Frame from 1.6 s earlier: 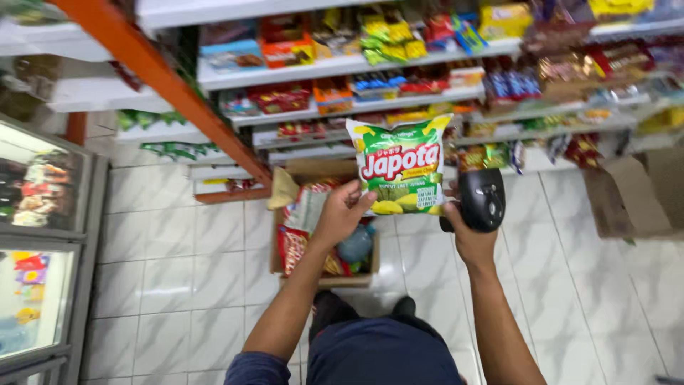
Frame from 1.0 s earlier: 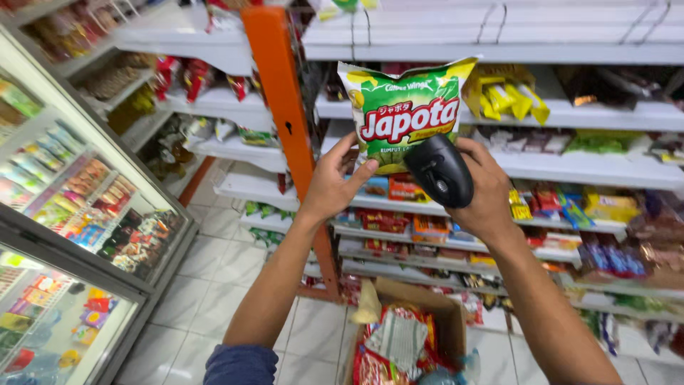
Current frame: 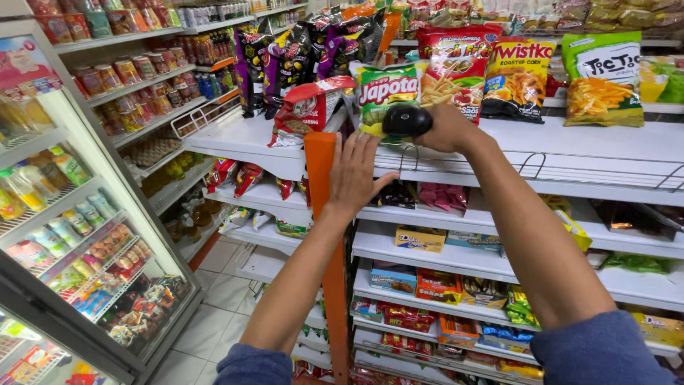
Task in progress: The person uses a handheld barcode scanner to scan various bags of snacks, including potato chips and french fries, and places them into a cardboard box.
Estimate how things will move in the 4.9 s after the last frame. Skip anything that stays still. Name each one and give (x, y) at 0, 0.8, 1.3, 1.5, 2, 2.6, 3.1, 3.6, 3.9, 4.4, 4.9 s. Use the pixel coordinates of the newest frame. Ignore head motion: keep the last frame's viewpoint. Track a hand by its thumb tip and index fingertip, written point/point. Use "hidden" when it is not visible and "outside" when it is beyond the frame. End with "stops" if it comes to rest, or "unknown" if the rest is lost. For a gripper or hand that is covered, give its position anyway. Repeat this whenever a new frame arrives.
black handheld barcode scanner: (406, 121) (413, 119) (538, 320) outside outside outside outside outside outside outside outside
left hand: (398, 175)/(376, 137) (400, 170)/(390, 136) (471, 322)/(472, 316) outside outside outside outside outside outside outside outside/(438, 376)
right hand: (414, 140)/(421, 126) (430, 135)/(430, 121) (503, 328)/(515, 316) outside outside outside outside outside outside outside outside

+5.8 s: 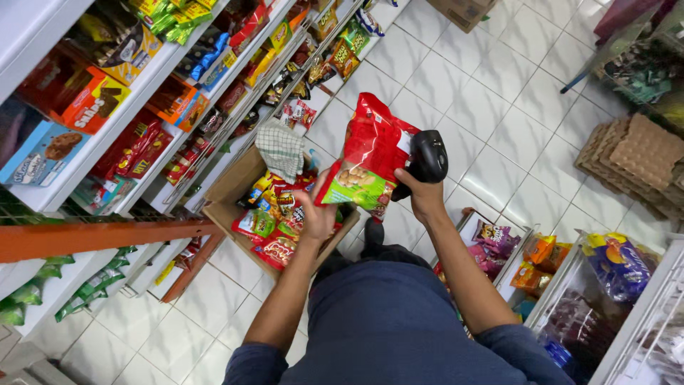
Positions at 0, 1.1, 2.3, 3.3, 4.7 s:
black handheld barcode scanner: (426, 157) (439, 142) (425, 147) (423, 123) outside
left hand: (295, 193)/(339, 167) (360, 155)/(361, 152) (336, 139)/(347, 145) (348, 194)/(376, 170) outside
right hand: (397, 173)/(409, 157) (412, 153)/(418, 149) (409, 160)/(411, 159) (411, 153)/(408, 137) outside

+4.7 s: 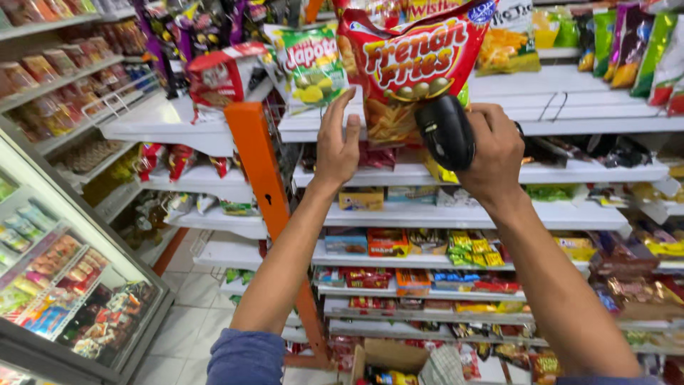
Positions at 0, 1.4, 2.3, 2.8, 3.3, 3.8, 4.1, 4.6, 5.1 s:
black handheld barcode scanner: (445, 132) (359, 72) (355, 294) outside (279, 381) (300, 357) (296, 363) (248, 368) (263, 344)
red French Fries snack bag: (411, 73) (367, 28) hidden hidden hidden hidden hidden hidden hidden
tan cloth: hidden hidden (299, 344) (299, 344) (299, 344) (327, 347) (309, 351) (265, 370) (278, 377)
left hand: (358, 113)/(352, 90) (367, 120)/(355, 94) (329, 322)/(321, 313) outside outside (298, 375)/(297, 371) (294, 382)/(293, 374) outside/(257, 377) (255, 373)/(273, 361)
right hand: (452, 132)/(461, 117) (376, 86)/(371, 69) (334, 313)/(337, 297) outside outside (324, 382)/(326, 373) (319, 368)/(321, 367) outside (308, 384)/(314, 382)

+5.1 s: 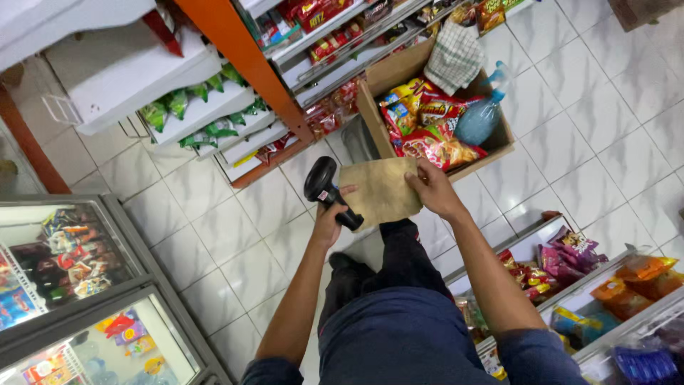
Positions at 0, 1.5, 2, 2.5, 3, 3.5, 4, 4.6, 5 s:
black handheld barcode scanner: (324, 184) (419, 130) (418, 98) (418, 100) (438, 101) (447, 97) (431, 91) (422, 103) (435, 101)
white checkered cloth: (454, 58) (454, 58) (464, 71) (455, 131) (466, 132) (469, 135) (472, 112) (441, 44) (443, 58)
tan cloth: (379, 190) (386, 97) stops
left hand: (341, 209)/(346, 188) (430, 155)/(430, 145) (429, 121)/(425, 114) (438, 125)/(432, 121) (452, 127)/(442, 116) (458, 123)/(450, 124) (447, 113)/(440, 114) (443, 119)/(432, 123) (459, 126)/(438, 112)
right hand: (403, 175)/(403, 169) (457, 146)/(468, 133) (456, 89)/(462, 83) (460, 125)/(471, 103) (471, 126)/(476, 128) (472, 129)/(469, 123) (487, 101)/(494, 99) (452, 63)/(449, 41) (473, 112)/(458, 102)

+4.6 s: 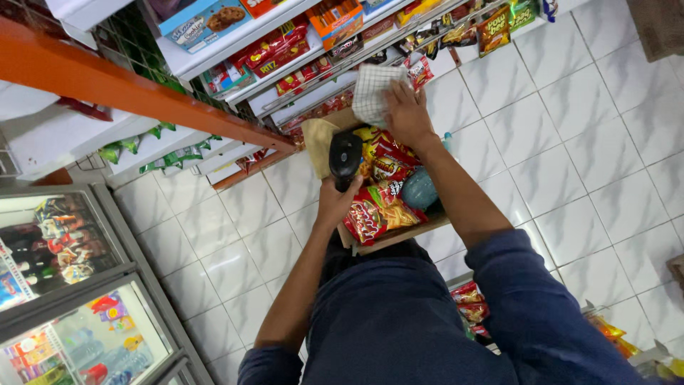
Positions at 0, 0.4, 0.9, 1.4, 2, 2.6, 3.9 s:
black handheld barcode scanner: (344, 157) (359, 156) (438, 177) (439, 179) (408, 193) (418, 212) (416, 220)
red French Fries snack bag: (381, 212) (381, 212) (381, 215) (368, 192) (344, 201) (358, 218) (345, 170)
white checkered cloth: (377, 93) (385, 106) stops
left hand: (361, 177)/(355, 176) (378, 185)/(363, 166) (385, 211)/(372, 180) (352, 194)/(337, 172) (335, 200)/(336, 184) (336, 233)/(333, 218) (346, 192)/(318, 154)
right hand: (387, 114)/(384, 92) (393, 173)/(387, 155) (426, 186)/(424, 176) (422, 186)/(422, 177) (377, 203)/(390, 189) (395, 229)/(400, 208) (401, 240)/(409, 221)

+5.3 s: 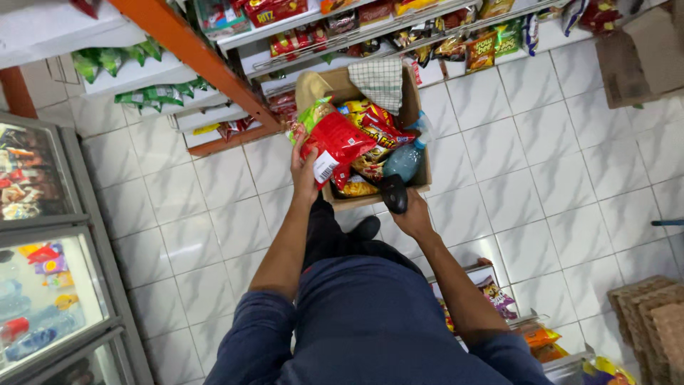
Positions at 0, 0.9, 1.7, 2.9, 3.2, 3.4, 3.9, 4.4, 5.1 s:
black handheld barcode scanner: (393, 194) (461, 164) (355, 61) outside outside outside hidden outside (481, 178)
red French Fries snack bag: (330, 141) (403, 130) outside hidden hidden hidden hidden hidden hidden
left hand: (313, 149)/(303, 134) (391, 149)/(384, 111) outside outside outside outside unknown
right hand: (390, 204)/(397, 194) (452, 163)/(453, 150) (317, 69)/(346, 24) unknown

